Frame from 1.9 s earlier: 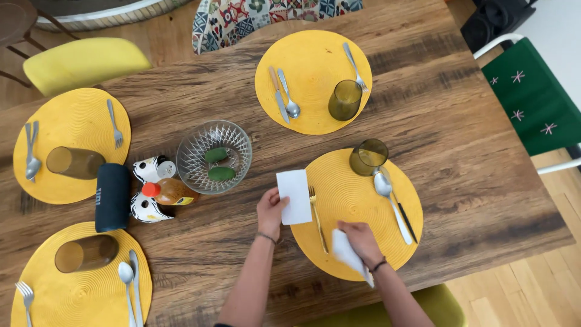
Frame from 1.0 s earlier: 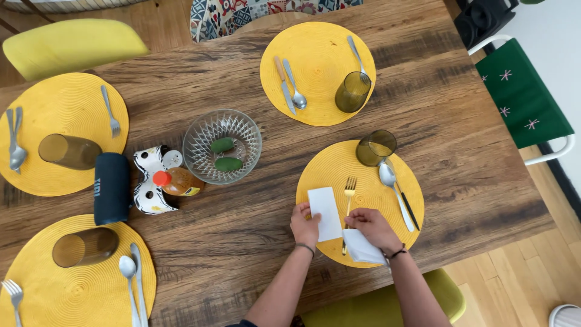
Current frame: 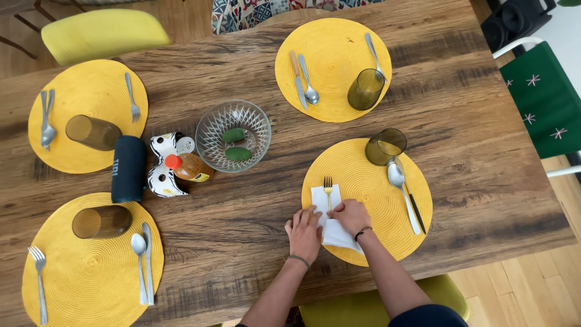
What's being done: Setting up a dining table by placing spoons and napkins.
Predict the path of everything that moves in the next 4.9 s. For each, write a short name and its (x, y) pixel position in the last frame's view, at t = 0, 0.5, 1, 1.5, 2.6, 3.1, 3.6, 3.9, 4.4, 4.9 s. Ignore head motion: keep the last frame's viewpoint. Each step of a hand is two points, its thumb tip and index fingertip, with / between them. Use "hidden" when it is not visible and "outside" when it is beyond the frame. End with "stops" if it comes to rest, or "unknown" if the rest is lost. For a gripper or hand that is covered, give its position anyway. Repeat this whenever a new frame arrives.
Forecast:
white folded napkin: (326, 205) (340, 215) stops
stack of white napkins: (340, 235) (404, 287) (534, 309) outside outside outside outside outside outside outside
gold fork: (330, 203) (344, 213) stops
left hand: (319, 230)/(320, 214) (392, 280)/(380, 260) outside/(546, 320) outside outside outside outside outside outside outside
right hand: (329, 216)/(336, 216) (408, 237)/(382, 242) (552, 285)/(505, 271) outside outside outside outside outside outside outside

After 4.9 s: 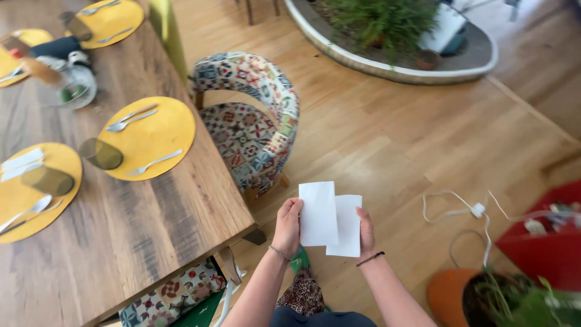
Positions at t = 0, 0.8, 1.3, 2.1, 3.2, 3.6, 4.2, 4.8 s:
stack of white napkins: (347, 226) (226, 137) (188, 125) (182, 161) (182, 153) (184, 161) (192, 123) (255, 37)
white folded napkin: (318, 213) (195, 166) (171, 171) (164, 195) (151, 172) (151, 174) (157, 171) (157, 171)
silver fork: (154, 163) (154, 163) (154, 163) (148, 176) (146, 169) (151, 175) (155, 170) (155, 170)
left hand: (300, 201)/(305, 205) (183, 167)/(179, 168) (163, 174)/(160, 181) (158, 200)/(158, 206) (163, 170)/(151, 174) (168, 174)/(153, 177) (168, 135)/(165, 140) (251, 42)/(244, 53)
right hand: (355, 207)/(333, 202) (211, 116)/(204, 135) (161, 123)/(167, 130) (161, 171)/(165, 169) (161, 165)/(165, 165) (164, 172)/(168, 169) (164, 121)/(168, 125) (232, 39)/(232, 40)

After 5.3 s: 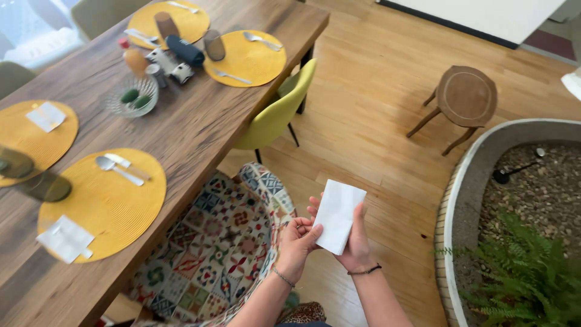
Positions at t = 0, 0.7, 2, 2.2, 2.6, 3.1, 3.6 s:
stack of white napkins: (339, 216) (360, 111) (291, 59) (276, 56) (260, 56) (249, 57) (254, 55)
left hand: (319, 225)/(313, 223) (351, 104)/(342, 100) (280, 52)/(267, 56) (262, 51)/(251, 55) (239, 58)/(227, 64) (226, 58)/(212, 65) (225, 59)/(236, 61)
right hand: (368, 202)/(324, 192) (378, 95)/(345, 105) (298, 49)/(286, 58) (287, 45)/(272, 53) (271, 41)/(261, 51) (259, 45)/(254, 56) (254, 44)/(248, 56)

